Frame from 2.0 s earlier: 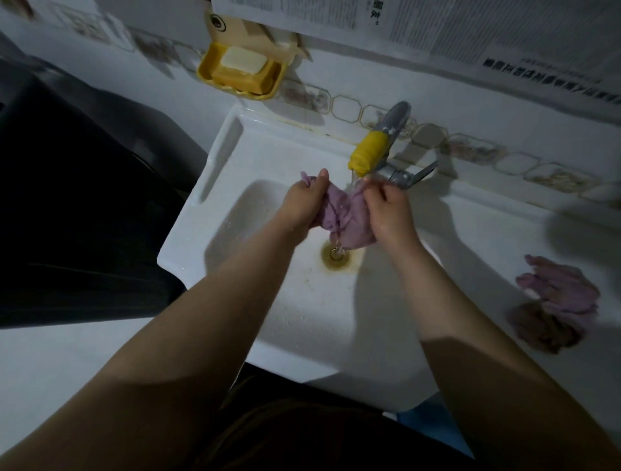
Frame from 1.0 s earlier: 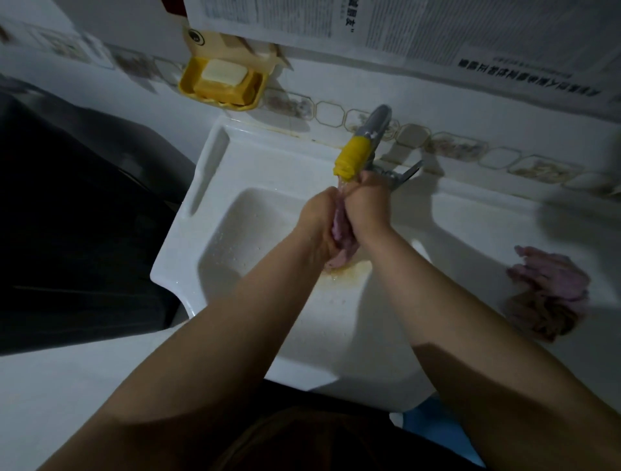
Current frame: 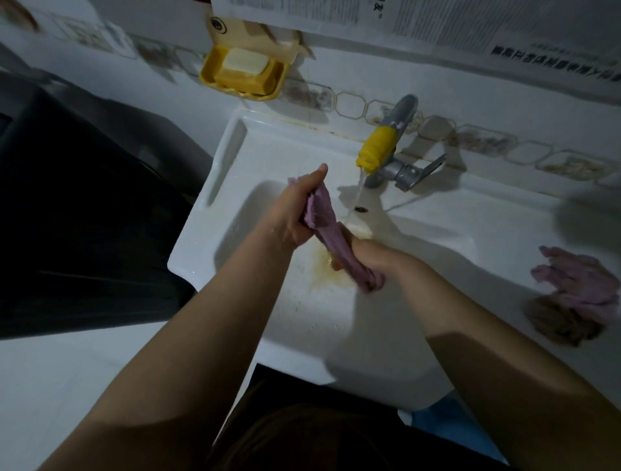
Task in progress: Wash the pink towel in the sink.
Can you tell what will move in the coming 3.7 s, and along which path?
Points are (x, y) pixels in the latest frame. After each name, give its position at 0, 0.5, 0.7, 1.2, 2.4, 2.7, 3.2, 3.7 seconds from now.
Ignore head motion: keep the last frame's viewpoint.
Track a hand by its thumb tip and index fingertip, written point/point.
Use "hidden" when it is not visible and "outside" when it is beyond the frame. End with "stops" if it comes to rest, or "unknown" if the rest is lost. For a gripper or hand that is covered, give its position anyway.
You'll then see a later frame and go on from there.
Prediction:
pink towel: (330, 231) (317, 254) (314, 254) (328, 224) (340, 217) (323, 209) (328, 207) (342, 193)
left hand: (324, 172)/(322, 191) (306, 218)/(308, 243) (306, 225)/(305, 232) (278, 210)/(285, 216) (337, 232)/(313, 235) (303, 196)/(301, 208) (310, 201)/(318, 204) (328, 198)/(337, 226)
right hand: (334, 231)/(331, 264) (336, 266)/(343, 262) (330, 265)/(341, 269) (368, 210)/(361, 215) (346, 174)/(359, 205) (337, 235)/(349, 224) (377, 178)/(339, 192) (328, 180)/(343, 180)

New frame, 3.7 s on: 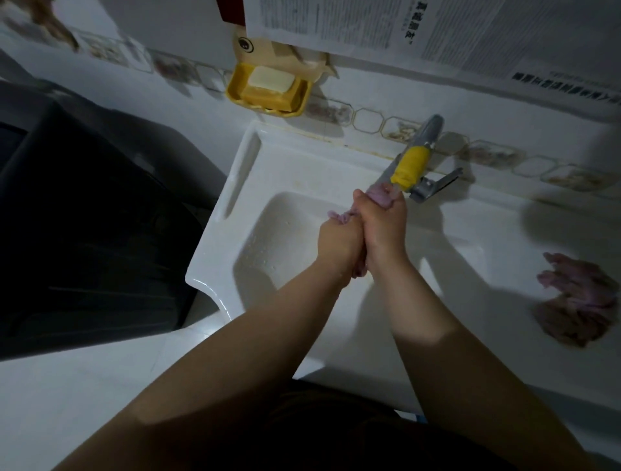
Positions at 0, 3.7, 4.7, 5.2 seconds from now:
pink towel: (367, 206) (389, 237) (364, 238) (351, 222)
left hand: (352, 211)/(363, 238) (386, 214)/(388, 224) (357, 209)/(376, 244) (331, 203)/(350, 221)
right hand: (353, 194)/(369, 194) (380, 175)/(383, 183) (370, 167)/(374, 199) (390, 186)/(388, 197)

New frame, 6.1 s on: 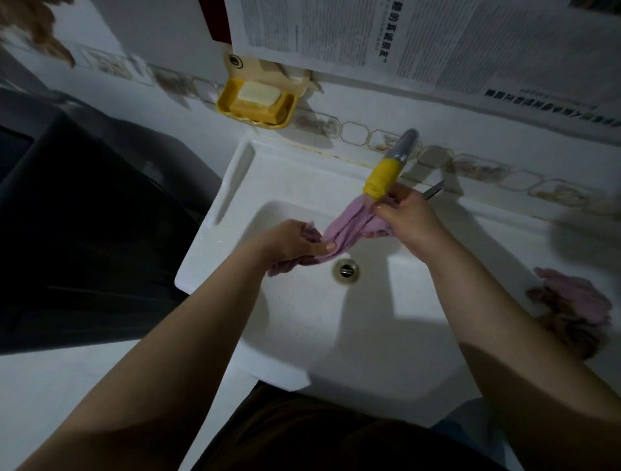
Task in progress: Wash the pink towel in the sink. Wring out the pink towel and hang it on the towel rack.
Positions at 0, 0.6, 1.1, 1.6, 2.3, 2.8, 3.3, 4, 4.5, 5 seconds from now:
pink towel: (344, 230) (352, 249) (354, 222) (332, 215) (369, 226) (364, 245) (356, 285) (346, 289) (325, 272) (343, 293)
left hand: (333, 244)/(310, 251) (349, 207)/(366, 238) (343, 217)/(343, 242) (299, 211)/(307, 225) (341, 236)/(339, 225) (354, 241)/(370, 209) (394, 244)/(433, 233) (317, 340)/(325, 330) (330, 259)/(355, 264) (341, 324)/(340, 308)
right hand: (367, 205)/(367, 204) (353, 185)/(341, 204) (375, 182)/(363, 191) (378, 181)/(339, 202) (404, 210)/(397, 202) (368, 289)/(374, 259) (339, 302)/(348, 309) (357, 249)/(367, 257) (325, 309)/(323, 281) (365, 279)/(342, 242)

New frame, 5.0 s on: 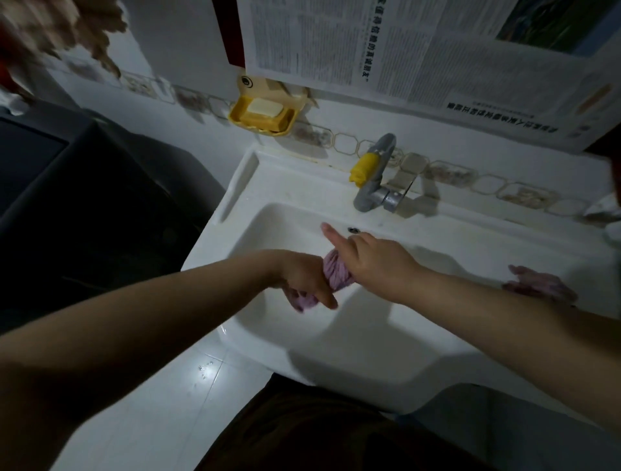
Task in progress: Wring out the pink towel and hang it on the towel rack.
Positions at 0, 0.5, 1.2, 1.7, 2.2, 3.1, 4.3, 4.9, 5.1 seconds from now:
pink towel: (333, 272) (346, 256) (370, 255) (368, 266) (347, 255) (319, 242) outside outside outside
left hand: (331, 299)/(330, 286) (350, 243)/(349, 230) (387, 240)/(396, 270) (374, 285)/(369, 283) (358, 249)/(368, 225) (345, 226)/(335, 210) outside outside outside
right hand: (353, 261)/(333, 226) (329, 272)/(353, 271) (365, 252)/(378, 213) (380, 244)/(364, 234) (335, 271)/(336, 272) (302, 259)/(313, 261) outside outside outside

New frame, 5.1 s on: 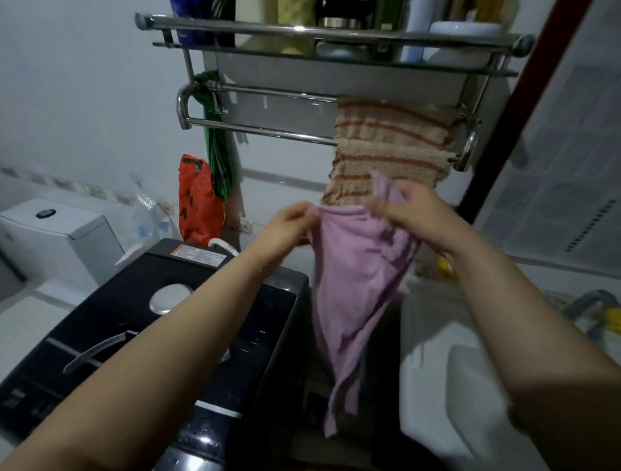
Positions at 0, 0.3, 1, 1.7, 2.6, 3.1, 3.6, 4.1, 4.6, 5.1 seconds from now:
pink towel: (357, 277) (315, 233) (333, 210) (287, 138) (279, 151) (284, 150) (290, 136) (291, 147) (288, 158) (281, 158)
left hand: (322, 221)/(326, 230) (269, 142)/(267, 153) (217, 110)/(238, 131) (271, 121)/(258, 87) (242, 116)/(225, 121) (262, 128)/(266, 135) (247, 84)/(236, 81) (242, 88)/(237, 80) (235, 88)/(235, 91) (241, 94)/(237, 81)
right hand: (365, 190)/(368, 196) (401, 226)/(396, 237) (387, 164)/(375, 174) (274, 119)/(278, 98) (282, 104)/(304, 85) (267, 98)/(275, 101) (252, 117)/(261, 108) (308, 98)/(308, 96) (316, 87)/(317, 89) (303, 111)/(302, 99)

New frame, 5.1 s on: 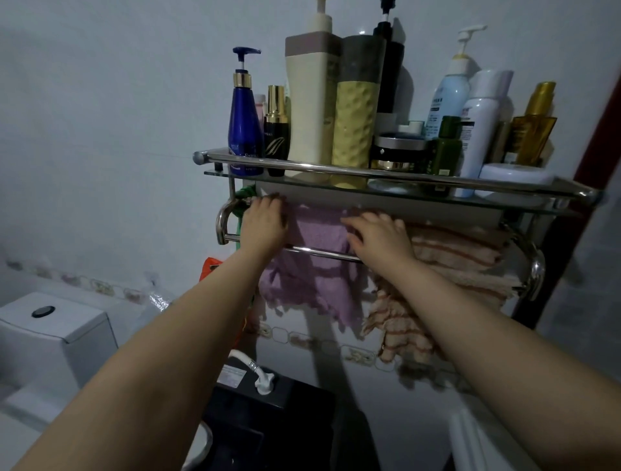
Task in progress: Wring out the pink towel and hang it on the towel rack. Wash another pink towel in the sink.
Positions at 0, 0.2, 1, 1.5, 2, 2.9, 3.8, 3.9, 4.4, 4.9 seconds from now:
pink towel: (312, 264) (315, 263) (298, 258) (298, 258) (298, 258) hidden hidden hidden hidden hidden
left hand: (283, 213)/(278, 199) (293, 214)/(286, 198) (390, 243)/(384, 227) (500, 322)/(498, 308) outside outside outside outside outside outside
right hand: (350, 232)/(346, 219) (362, 218)/(361, 215) (432, 236)/(456, 231) (517, 319)/(509, 307) outside outside outside outside outside outside

